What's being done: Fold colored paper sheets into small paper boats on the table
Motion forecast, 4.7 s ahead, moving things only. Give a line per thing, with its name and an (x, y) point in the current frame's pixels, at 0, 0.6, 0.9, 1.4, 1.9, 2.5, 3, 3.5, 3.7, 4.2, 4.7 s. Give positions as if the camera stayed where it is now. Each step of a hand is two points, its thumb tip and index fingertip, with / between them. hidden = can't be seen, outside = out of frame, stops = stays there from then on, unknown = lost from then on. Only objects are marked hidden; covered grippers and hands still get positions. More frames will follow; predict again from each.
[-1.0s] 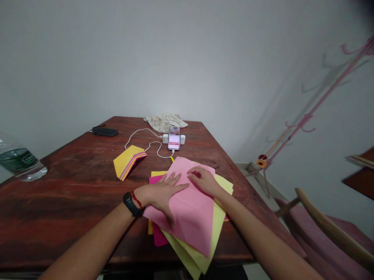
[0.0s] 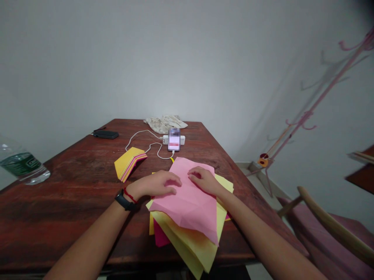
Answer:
light pink paper sheet: (188, 198) (187, 197) (189, 196) (184, 184) (181, 162) (184, 163) (184, 163) (193, 185) (194, 184) (191, 168) (183, 155)
left hand: (174, 192)/(182, 188) (166, 177)/(177, 179) (170, 176)/(177, 176) (171, 164)/(172, 162) (159, 151)/(163, 150) (168, 158)/(165, 153) (158, 148)/(165, 152) (177, 178)/(185, 171) (178, 178)/(183, 176) (176, 171)/(178, 171) (175, 163)/(170, 164)
right hand: (191, 176)/(187, 176) (190, 176)/(187, 176) (190, 172)/(188, 175) (206, 156)/(200, 161) (201, 163)/(197, 158) (202, 159)/(201, 157) (202, 160)/(204, 157) (201, 161)/(200, 159) (202, 159)/(199, 160) (198, 164)/(197, 159) (201, 162)/(198, 156)

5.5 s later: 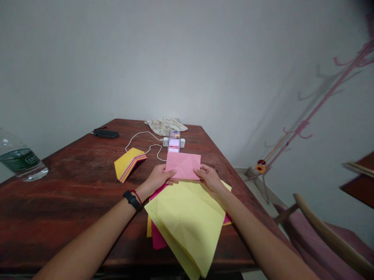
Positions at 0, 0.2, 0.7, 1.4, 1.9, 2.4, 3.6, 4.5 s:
light pink paper sheet: (183, 166) (183, 166) (182, 167) (181, 159) (179, 164) (181, 172) (180, 172) (182, 178)
left hand: (179, 171)/(178, 170) (179, 171)/(177, 170) (179, 171)/(177, 169) (175, 169)/(176, 166) (175, 176)/(167, 150) (181, 186)/(177, 189) (174, 190)/(177, 169) (175, 188)/(175, 188)
right hand: (194, 171)/(195, 170) (193, 171)/(193, 171) (193, 171)/(193, 171) (196, 167)/(205, 155) (187, 181)/(185, 180) (190, 176)/(190, 172) (187, 186)/(187, 185) (184, 191)/(182, 180)

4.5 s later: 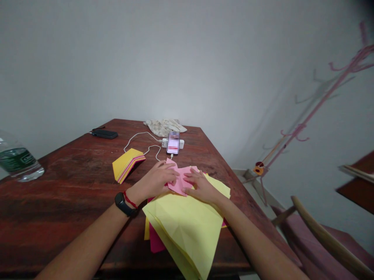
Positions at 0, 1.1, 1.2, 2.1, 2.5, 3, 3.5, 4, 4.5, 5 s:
light pink paper sheet: (181, 179) (181, 190) (181, 190) (181, 191) (180, 191) (180, 190) (185, 169) (189, 171) (191, 177) (193, 163)
left hand: (174, 189)/(174, 189) (177, 190)/(180, 177) (177, 190)/(181, 177) (174, 187)/(175, 188) (176, 193)/(174, 183) (175, 190)/(170, 186) (176, 174)/(173, 175) (181, 177)/(180, 164) (186, 188)/(189, 168) unknown
right hand: (183, 192)/(182, 182) (183, 196)/(182, 183) (183, 197)/(181, 176) (183, 189)/(187, 190) (185, 188)/(186, 189) (187, 184)/(187, 184) (193, 170)/(195, 175) (193, 174)/(192, 172) (192, 178)/(190, 175) (202, 165)/(202, 163)

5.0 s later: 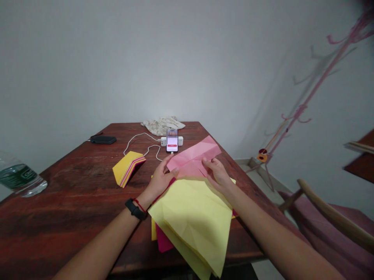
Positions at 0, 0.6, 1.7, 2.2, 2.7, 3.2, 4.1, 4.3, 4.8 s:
light pink paper sheet: (192, 159) (194, 159) (190, 165) (187, 170) (187, 174) (187, 179) (185, 176) (183, 176) (181, 179)
right hand: (202, 160)/(202, 158) (205, 158)/(204, 154) (193, 172)/(191, 165) (191, 172)/(190, 170) (192, 168)/(195, 168) (189, 171)/(188, 173) (186, 182)/(182, 164) (188, 179)/(183, 162) (187, 182)/(182, 164)

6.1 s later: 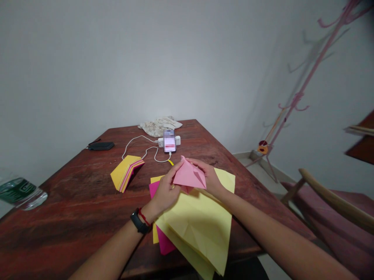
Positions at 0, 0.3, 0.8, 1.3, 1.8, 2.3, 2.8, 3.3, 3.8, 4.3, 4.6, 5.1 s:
light pink paper sheet: (189, 175) (190, 175) (188, 184) (187, 177) (185, 173) (191, 177) (189, 179) (177, 171) (183, 167) (185, 165) (185, 165) (182, 167)
left hand: (181, 184)/(185, 161) (180, 181)/(183, 160) (181, 170)/(183, 173) (177, 167)/(177, 165) (172, 165)/(174, 167) (176, 168)/(178, 166) (175, 167)/(179, 166) (167, 163)/(166, 164) (175, 168)/(169, 158) (179, 176)/(178, 168) (179, 174)/(179, 169) (172, 167)/(172, 168)
right hand: (188, 174)/(185, 160) (188, 174)/(185, 160) (187, 178)/(180, 164) (191, 174)/(188, 164) (195, 165)/(200, 163) (187, 191)/(187, 186) (185, 187)/(179, 182) (194, 161)/(193, 164) (189, 166)/(191, 167) (193, 164)/(196, 158) (193, 164)/(196, 160) (191, 165)/(191, 162)

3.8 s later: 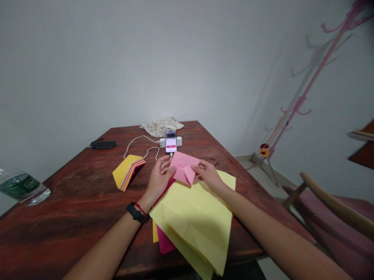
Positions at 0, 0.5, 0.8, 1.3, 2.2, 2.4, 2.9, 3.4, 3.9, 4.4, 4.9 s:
light pink paper sheet: (184, 168) (186, 166) (185, 166) (183, 168) (182, 170) (179, 171) (181, 179) (181, 182) (182, 186) stops
left hand: (176, 169)/(170, 159) (180, 176)/(179, 169) (180, 174)/(179, 170) (173, 167)/(173, 169) (172, 177)/(181, 173) (174, 176)/(179, 173) (176, 179)/(180, 177) (175, 176)/(182, 174) (179, 180)/(183, 180) (180, 179)/(183, 181) (180, 180)/(185, 178)
right hand: (190, 167)/(192, 168) (194, 165)/(197, 159) (194, 165)/(197, 161) (192, 167)/(192, 163) (185, 181)/(184, 161) (186, 183)/(183, 163) (187, 183)/(181, 169) (186, 181)/(183, 165) (183, 188)/(180, 168) (183, 186)/(183, 169) (183, 182)/(185, 169)

